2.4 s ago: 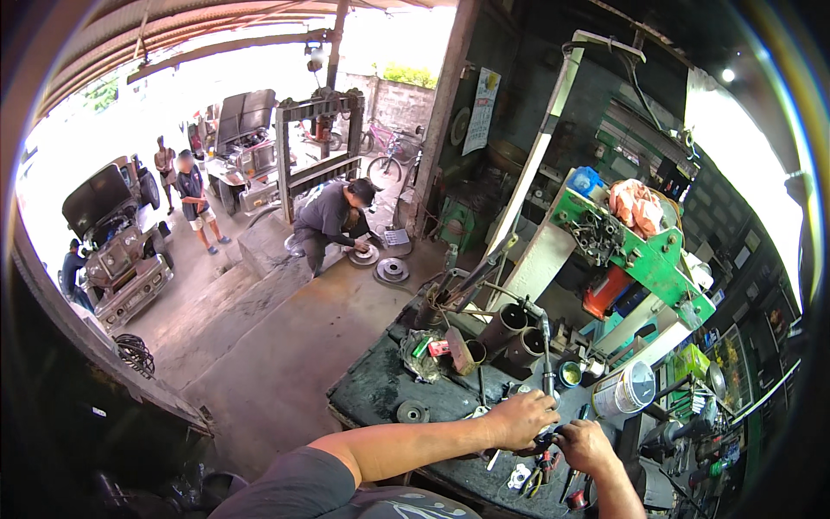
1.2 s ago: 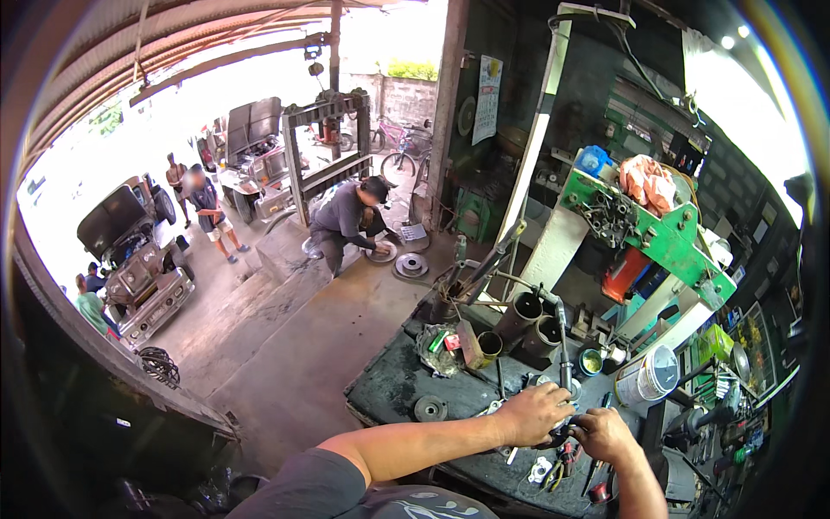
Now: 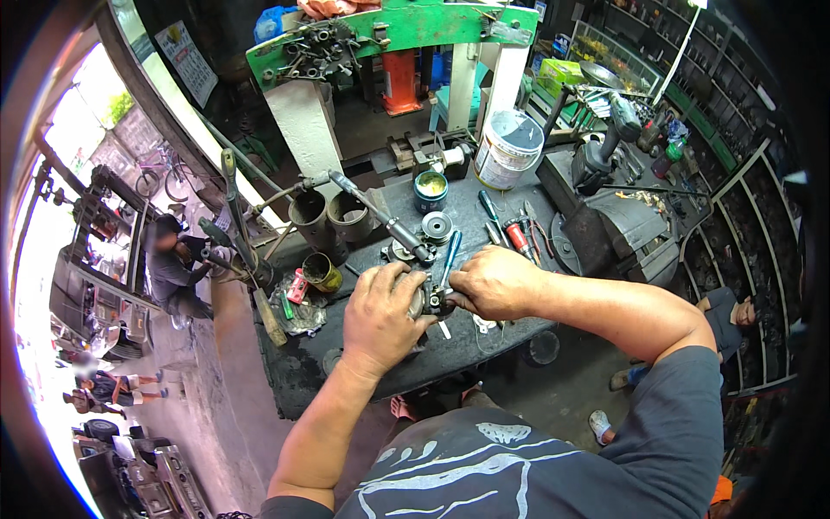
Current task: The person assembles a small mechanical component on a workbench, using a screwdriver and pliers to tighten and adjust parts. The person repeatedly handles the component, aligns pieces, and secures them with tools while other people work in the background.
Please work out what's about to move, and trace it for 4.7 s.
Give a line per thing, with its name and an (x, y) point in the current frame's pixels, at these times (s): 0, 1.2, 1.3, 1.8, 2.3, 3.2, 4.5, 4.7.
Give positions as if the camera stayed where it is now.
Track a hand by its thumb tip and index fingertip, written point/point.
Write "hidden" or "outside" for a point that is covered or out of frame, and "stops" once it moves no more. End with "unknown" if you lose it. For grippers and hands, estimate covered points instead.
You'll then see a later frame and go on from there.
right hand: (448, 304)/(464, 290) (449, 301)/(453, 289) (451, 302)/(461, 287) (445, 297)/(452, 285) (445, 297)/(449, 287) (448, 299)/(451, 285) (445, 303)/(456, 297) (445, 297)/(444, 286)

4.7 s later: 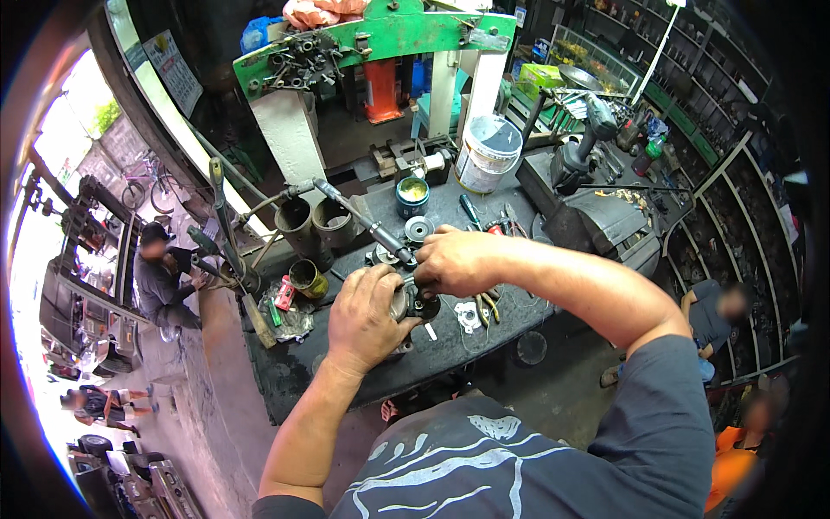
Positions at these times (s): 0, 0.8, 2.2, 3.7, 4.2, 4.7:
metal starter motor: (403, 304) (401, 305) (402, 303) (399, 308) (414, 311) (418, 312)
small metal socket wrench: (423, 289) (420, 287) (426, 289) (635, 250) (621, 242) (622, 242)
left hand: (412, 319)/(397, 279) (415, 318)/(399, 279) (415, 317)/(399, 276) (352, 300)/(329, 276) (412, 313)/(414, 295) (408, 308)/(405, 297)
right hand: (428, 297)/(428, 287) (428, 296)/(429, 282) (422, 299)/(439, 289) (629, 250)/(626, 254) (617, 241)/(620, 243) (618, 242)/(621, 242)

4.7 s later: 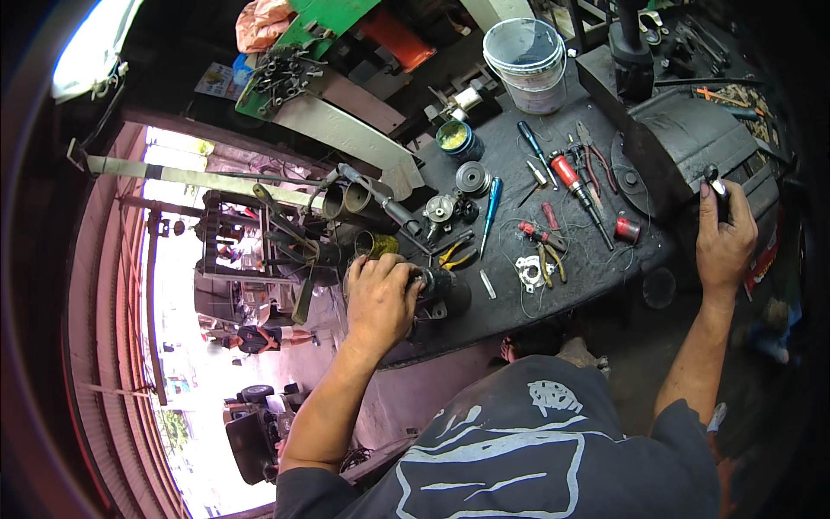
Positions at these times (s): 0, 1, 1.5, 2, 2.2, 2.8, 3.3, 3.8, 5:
metal starter motor: (418, 291) (380, 290) (384, 284) (389, 288) (390, 287) (386, 284) (387, 287) (386, 296) (386, 296)
small metal socket wrench: (716, 184) (447, 269) (478, 257) (478, 248) (476, 256) (472, 257) (462, 268) (496, 253) (658, 314)
left hand: (417, 283)/(412, 273) (399, 285)/(370, 251) (415, 286)/(383, 248) (418, 287)/(384, 246) (418, 287)/(385, 246) (414, 285)/(380, 250) (406, 286)/(376, 254) (357, 248)/(335, 225) (292, 84)/(284, 88)
right hand: (708, 184)/(716, 182) (442, 274)/(464, 266) (470, 263)/(495, 259) (480, 266)/(480, 244) (484, 268)/(462, 249) (483, 265)/(460, 253) (462, 271)/(440, 257) (494, 258)/(471, 232) (651, 314)/(654, 301)

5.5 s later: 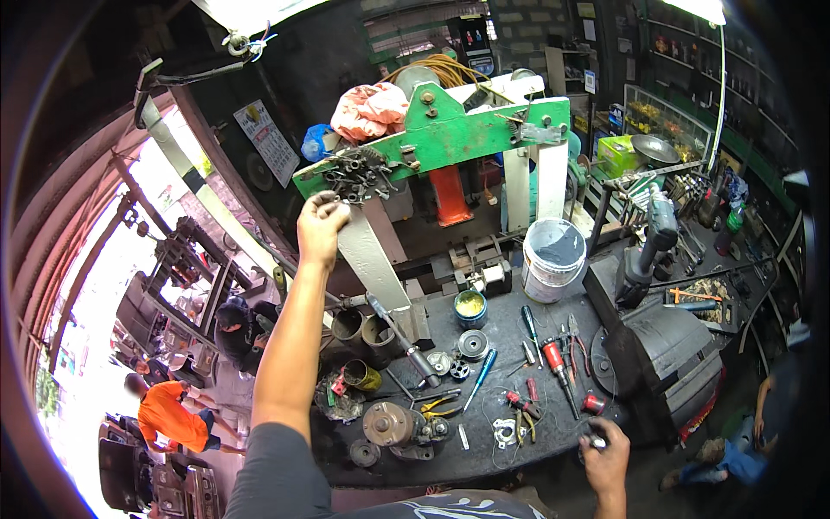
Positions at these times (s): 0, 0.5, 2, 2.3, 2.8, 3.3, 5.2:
metal starter motor: (399, 427) (399, 427) (417, 429) (421, 430) (420, 429) (409, 431) (412, 434)
small metal socket wrench: (597, 440) (447, 445) (472, 403) (469, 405) (462, 410) (445, 418) (452, 417)
small metal nut: (336, 201) (408, 411) hidden hidden hidden hidden hidden
left hand: (345, 209)/(336, 196) (407, 428)/(400, 395) (433, 409)/(419, 394) (432, 410)/(419, 395) (428, 413)/(414, 399) (422, 416)/(407, 401) (423, 421)/(410, 409)
right hand: (581, 441)/(591, 424) (433, 427)/(409, 412) (467, 415)/(454, 404) (463, 418)/(453, 405) (455, 421)/(451, 409) (445, 427)/(439, 414) (440, 430)/(445, 418)

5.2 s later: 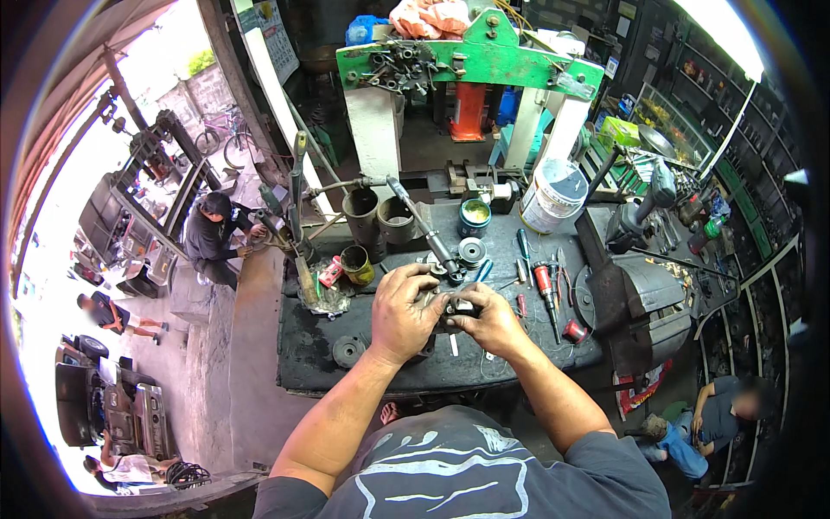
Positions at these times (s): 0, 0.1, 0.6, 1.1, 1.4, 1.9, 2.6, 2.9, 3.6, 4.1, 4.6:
small metal socket wrench: (463, 305) (465, 306) (459, 298) (456, 303) (465, 300) (464, 288) (466, 295) (468, 300) (460, 303) (454, 287) (456, 285)
left hand: (444, 298)/(433, 284) (445, 295)/(434, 281) (444, 294)/(431, 280) (442, 292)/(431, 278) (445, 310)/(440, 275) (442, 320)/(446, 275) stops
right hand: (449, 318)/(455, 306) (450, 318)/(453, 302) (451, 313)/(451, 298) (448, 313)/(453, 301) (462, 301)/(469, 290) (468, 302)/(465, 292) (467, 307)/(473, 301) (471, 307)/(471, 301) (472, 311)/(470, 308) (471, 294)/(463, 292) (469, 297)/(462, 290)

